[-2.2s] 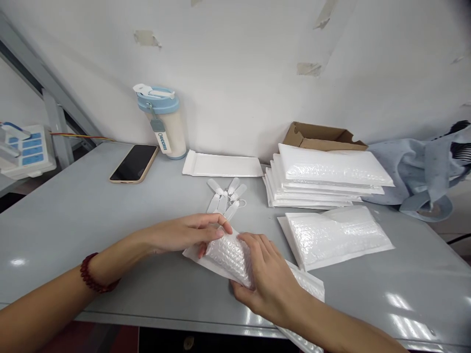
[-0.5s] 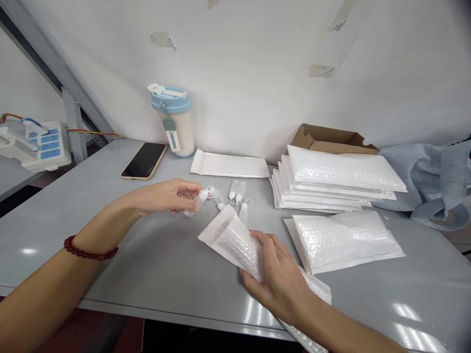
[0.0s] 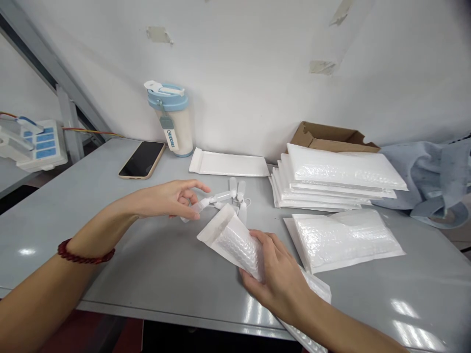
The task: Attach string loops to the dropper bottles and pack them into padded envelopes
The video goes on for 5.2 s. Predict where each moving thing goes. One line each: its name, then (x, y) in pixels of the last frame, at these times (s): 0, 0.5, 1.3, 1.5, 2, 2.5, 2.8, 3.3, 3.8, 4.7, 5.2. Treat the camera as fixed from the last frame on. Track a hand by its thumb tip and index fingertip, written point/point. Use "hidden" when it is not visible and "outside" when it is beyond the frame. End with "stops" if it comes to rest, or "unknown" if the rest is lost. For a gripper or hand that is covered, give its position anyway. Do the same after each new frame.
small white dropper bottle with loop: (197, 208) (209, 207) hidden hidden hidden hidden hidden hidden hidden hidden hidden
small white dropper bottle with loop: (220, 205) (220, 205) (220, 205) (228, 208) (228, 206) (210, 221) hidden hidden hidden hidden hidden
left hand: (200, 215)/(212, 193) (217, 209)/(216, 208) (222, 242)/(230, 260) (217, 209)/(220, 210) (214, 204)/(212, 210) (199, 215)/(196, 223) (220, 232)/(219, 245) (216, 209)/(223, 213) (212, 195)/(209, 194) (223, 241)/(229, 258) (224, 242)/(227, 254)

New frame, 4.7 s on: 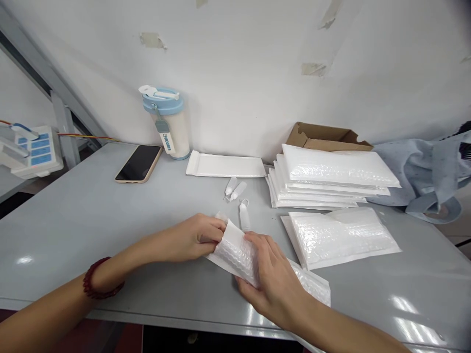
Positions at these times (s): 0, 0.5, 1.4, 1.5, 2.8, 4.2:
left hand: (220, 243)/(226, 260) (221, 243)/(224, 256) (222, 257)/(225, 256) (221, 251)/(221, 255) (237, 230)/(240, 246) (216, 239)/(221, 241)
right hand: (245, 274)/(242, 240) (245, 272)/(243, 238) (244, 279)/(239, 242) (244, 278)/(239, 241) (241, 280)/(237, 241) (226, 301)/(220, 253)

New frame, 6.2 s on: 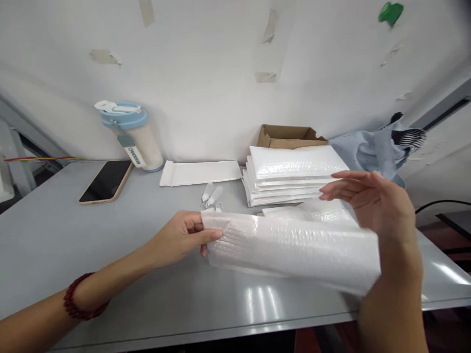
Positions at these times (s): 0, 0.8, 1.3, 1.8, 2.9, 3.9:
white padded bubble envelope: (291, 248) (325, 221) (315, 220) (302, 216) (311, 214) (311, 214)
left hand: (224, 233)/(221, 243) (288, 223)/(282, 234) (282, 222)/(277, 245) (271, 217)/(261, 245) (181, 181)/(186, 184) (152, 191)/(167, 185)

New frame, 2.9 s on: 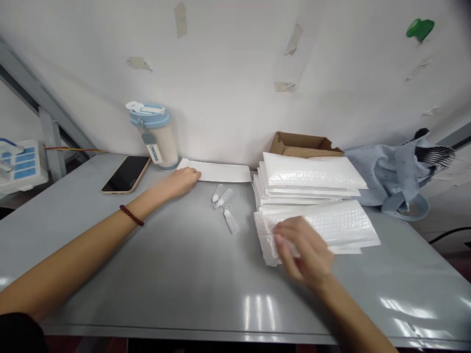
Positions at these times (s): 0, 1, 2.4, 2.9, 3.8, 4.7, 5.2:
white padded bubble envelope: (215, 172) (219, 176) (242, 282) (253, 278) (253, 279) (255, 277) (254, 275)
small white dropper bottle with loop: (231, 222) (231, 222) (231, 222) (231, 222) (231, 222) (231, 222) (222, 209)
left hand: (192, 180)/(197, 183) (168, 188)/(182, 183) (198, 287)/(206, 292) (213, 243)/(216, 239) (226, 246)/(230, 248) (233, 215)/(232, 216) (210, 207)/(216, 205)
right hand: (278, 237)/(272, 239) (283, 279)/(284, 282) (285, 254)/(290, 269) (229, 295)/(230, 250) (221, 292)/(225, 243) (233, 274)/(229, 240) (233, 274)/(229, 240)

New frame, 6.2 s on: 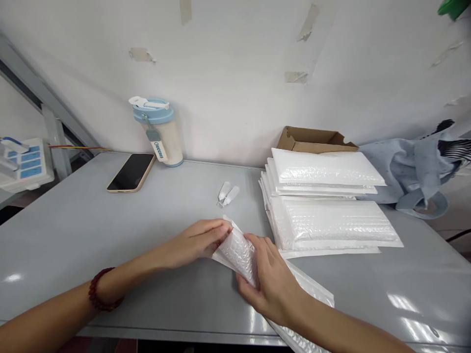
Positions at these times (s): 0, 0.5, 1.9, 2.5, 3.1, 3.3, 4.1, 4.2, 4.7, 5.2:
small white dropper bottle with loop: (231, 195) (231, 195) (208, 204) (205, 220) hidden hidden hidden hidden hidden hidden
small white dropper bottle with loop: (224, 191) (224, 191) (197, 186) stops
left hand: (228, 223)/(231, 240) (208, 210)/(228, 209) (198, 192)/(202, 193) (194, 205)/(196, 208) (222, 228)/(230, 229) (217, 223)/(216, 220) (221, 227)/(224, 232) (221, 225)/(223, 230) (223, 230)/(230, 237) (220, 238)/(233, 247)

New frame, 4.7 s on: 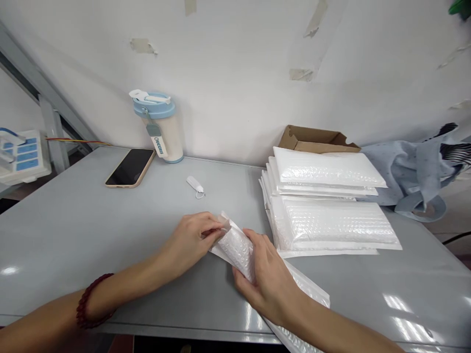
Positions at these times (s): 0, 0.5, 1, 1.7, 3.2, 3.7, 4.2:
small white dropper bottle with loop: (195, 183) (195, 183) (195, 183) (202, 205) hidden hidden hidden
left hand: (223, 228)/(229, 235) (220, 236)/(232, 246) (227, 234)/(224, 242) (205, 209)/(206, 187) (228, 232)/(233, 245) unknown

